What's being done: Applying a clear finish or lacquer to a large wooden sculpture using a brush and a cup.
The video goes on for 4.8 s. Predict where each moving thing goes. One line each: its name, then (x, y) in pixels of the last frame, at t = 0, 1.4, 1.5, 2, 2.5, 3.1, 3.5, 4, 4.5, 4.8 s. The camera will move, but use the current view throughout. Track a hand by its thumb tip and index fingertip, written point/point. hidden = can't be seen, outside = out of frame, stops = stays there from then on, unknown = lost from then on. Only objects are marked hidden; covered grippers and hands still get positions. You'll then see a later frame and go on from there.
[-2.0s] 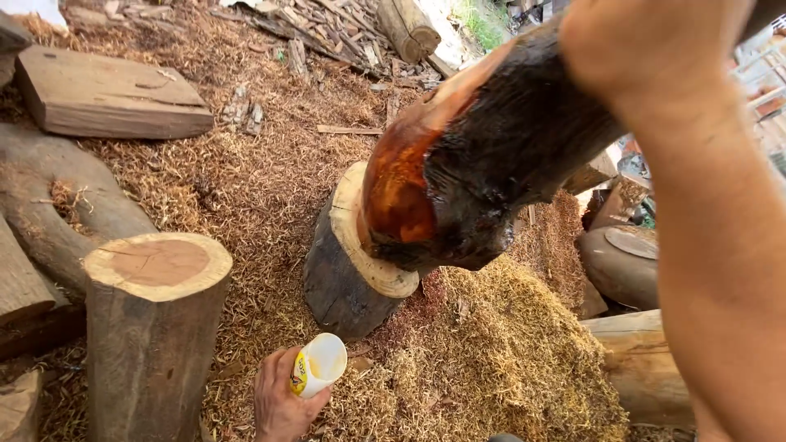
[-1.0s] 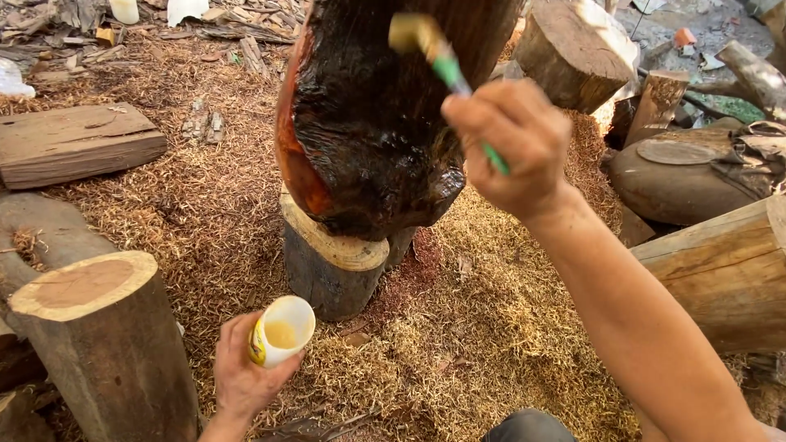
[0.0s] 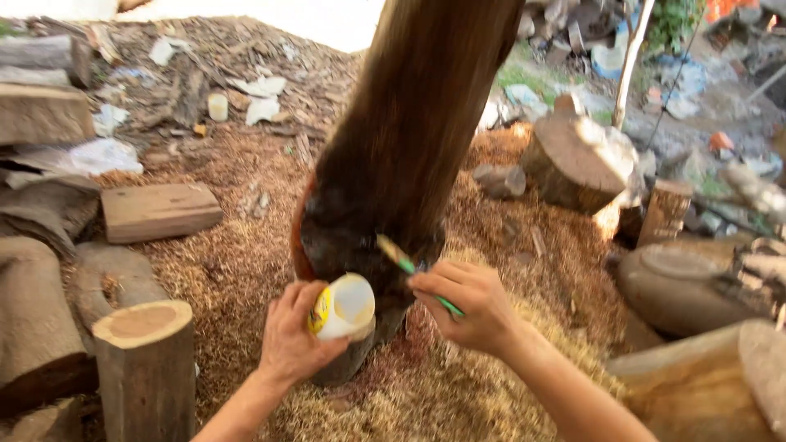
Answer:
white plastic cup with yellow label: (343, 308) hidden hidden hidden outside outside outside hidden hidden hidden
green-handled paintbrush: (415, 271) hidden hidden hidden hidden hidden hidden hidden outside outside

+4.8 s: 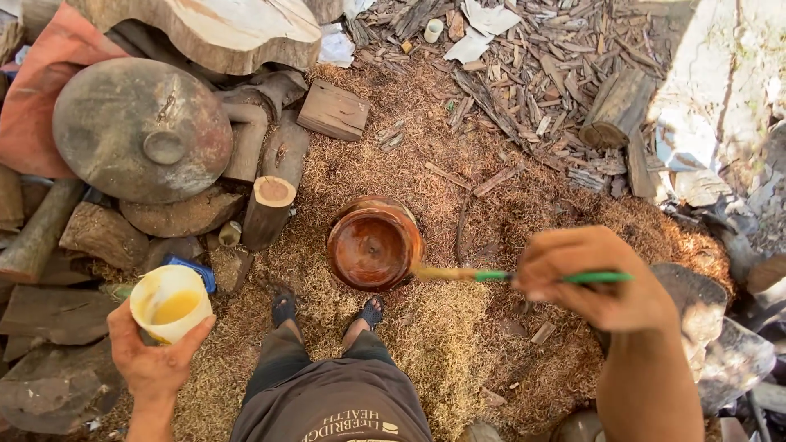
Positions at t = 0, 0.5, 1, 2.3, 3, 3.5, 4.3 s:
white plastic cup with yellow label: (171, 304) (165, 301) (143, 296) (254, 319) (250, 324) (230, 325) (227, 279)
green-handled paintbrush: (513, 276) (353, 353) (307, 413) (512, 362) (517, 283) (505, 294) (461, 370)
left hand: (210, 318)/(149, 297) (202, 318)/(143, 291) (169, 314)/(126, 280) (272, 325)/(240, 313) (272, 328)/(239, 315) (252, 335)/(225, 324) (238, 294)/(229, 279)
right hand: (535, 281)/(529, 292) (371, 375)/(355, 369) (300, 429)/(297, 419) (535, 379)/(528, 372) (538, 298)/(531, 291) (523, 303)/(520, 301) (473, 370)/(474, 368)

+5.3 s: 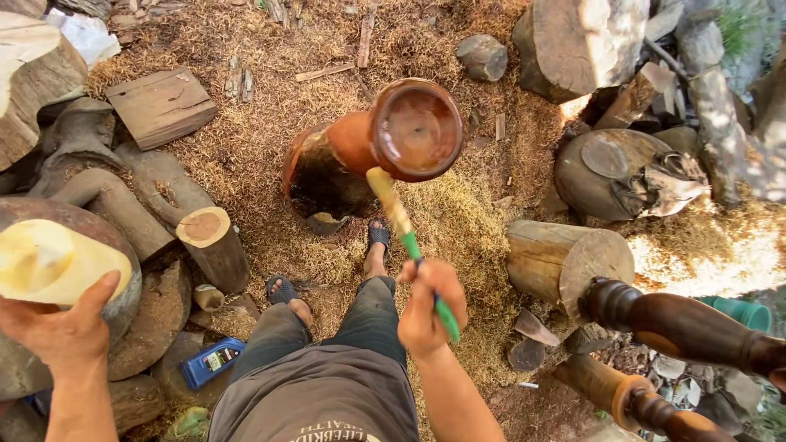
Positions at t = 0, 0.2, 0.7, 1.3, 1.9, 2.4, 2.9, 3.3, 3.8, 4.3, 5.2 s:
white plastic cup with yellow label: (61, 263) (87, 264) (158, 291) (197, 282) (192, 288) (178, 305) (237, 308) (280, 325) (302, 297) (336, 252) (275, 308)
green-handled paintbrush: (413, 250) (401, 252) (411, 253) (320, 247) (406, 118) (507, 86) (365, 78) (393, 170) (357, 212) (347, 249) (403, 222)
left hand: (115, 276)/(22, 265) (136, 277)/(43, 268) (194, 298)/(137, 287) (226, 291)/(177, 277) (222, 294)/(176, 283) (210, 307)/(159, 303) (267, 304)/(207, 313) (305, 321)/(253, 328) (324, 300)/(269, 293) (351, 261)/(307, 239) (292, 317)/(248, 308)
right hand: (425, 276)/(425, 268) (405, 281)/(399, 274) (405, 275)/(406, 263) (342, 226)/(363, 229) (383, 90)/(412, 91) (503, 52)/(509, 63) (377, 52)/(366, 47) (355, 167)/(385, 153) (354, 222)/(376, 216) (326, 273)/(345, 259) (388, 217)/(415, 210)

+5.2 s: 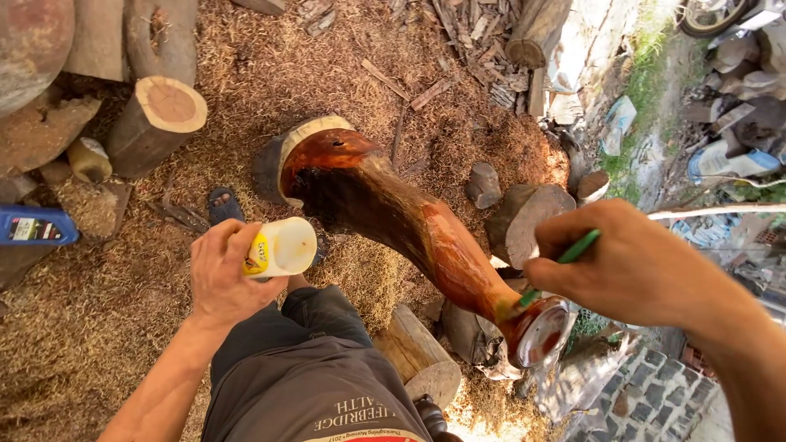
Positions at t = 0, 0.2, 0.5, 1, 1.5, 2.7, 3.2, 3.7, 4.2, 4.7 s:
white plastic cup with yellow label: (279, 248) (279, 254) (275, 256) (261, 263) (247, 281) (244, 278) (227, 291) (227, 314) (220, 267) (222, 262)
green-handled paintbrush: (543, 285) (506, 228) (477, 175) (447, 223) (393, 157) (417, 286) (442, 251) (413, 286) (435, 285) (525, 312)
left hand: (282, 270)/(259, 226) (284, 277)/(258, 232) (287, 277)/(251, 236) (273, 284)/(234, 244) (263, 300)/(217, 263) (251, 303)/(219, 261) (240, 312)/(212, 268) (223, 331)/(218, 276) (205, 272)/(208, 232) (210, 263)/(209, 229)
right hand: (529, 269)/(569, 285) (489, 202)/(512, 219) (469, 149)/(477, 165) (429, 230)/(452, 242) (384, 161)/(396, 162) (395, 326)/(394, 295) (412, 264)/(419, 254) (394, 290)/(403, 285) (431, 290)/(431, 283) (521, 334)/(527, 328)

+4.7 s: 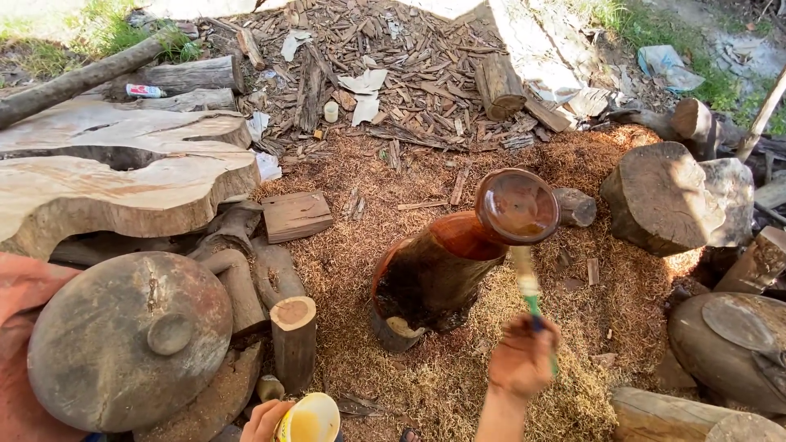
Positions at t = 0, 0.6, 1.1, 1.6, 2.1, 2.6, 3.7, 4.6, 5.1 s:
white plastic cup with yellow label: (308, 420) outside (349, 433) (384, 421) (392, 402) (453, 367) (439, 284) (505, 337) (504, 347)
green-handled paintbrush: (534, 309) (528, 298) (499, 301) (461, 317) (448, 316) (538, 369) (480, 202) (454, 221) (430, 214)
left hand: (300, 426)/(287, 400) outside/(299, 413) outside/(338, 410) (397, 436)/(375, 395) (407, 419)/(385, 384) (456, 381)/(445, 345) (463, 291)/(422, 273) (519, 315)/(495, 348) (519, 328)/(487, 359)
right hand: (550, 332)/(545, 323) (543, 320)/(534, 308) (506, 304)/(500, 298) (465, 323)/(463, 318) (455, 338)/(453, 330) (544, 373)/(544, 367) (492, 193)/(490, 192) (459, 218)/(455, 218) (441, 208)/(436, 208)

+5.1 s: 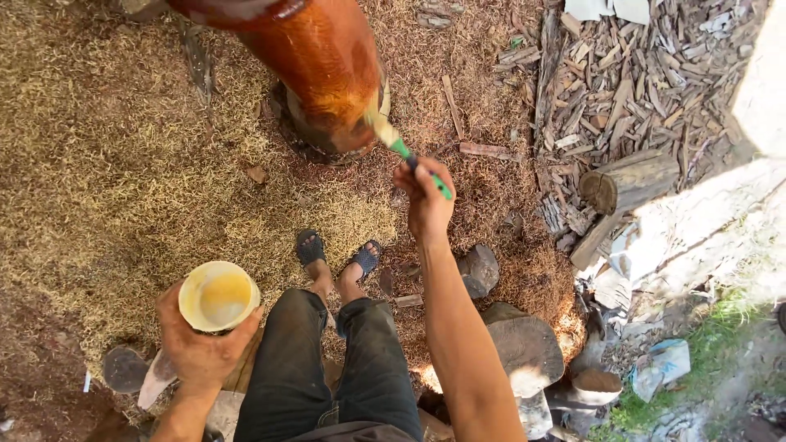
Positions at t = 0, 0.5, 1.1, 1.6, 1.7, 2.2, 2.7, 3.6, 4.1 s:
white plastic cup with yellow label: (219, 298) (236, 305) (370, 281) (336, 276) (327, 296) (330, 363) (335, 371) (336, 360) (292, 303)
green-handled paintbrush: (408, 155) (428, 147) (448, 287) (460, 200) (440, 159) (380, 152) (393, 94) (440, 177) (438, 161)
left hand: (256, 309)/(192, 281) (275, 319)/(212, 291) (391, 296)/(340, 274) (373, 276)/(307, 284) (364, 292)/(292, 310) (368, 354)/(303, 375) (372, 361)/(308, 379) (369, 351)/(310, 361) (327, 308)/(267, 296)
right hand: (420, 169)/(419, 162) (453, 186)/(451, 173) (453, 289)/(448, 282) (508, 202)/(496, 197) (492, 164)/(479, 157) (449, 116)/(439, 116) (442, 77)/(431, 75) (463, 171)/(457, 166) (489, 185)/(484, 177)

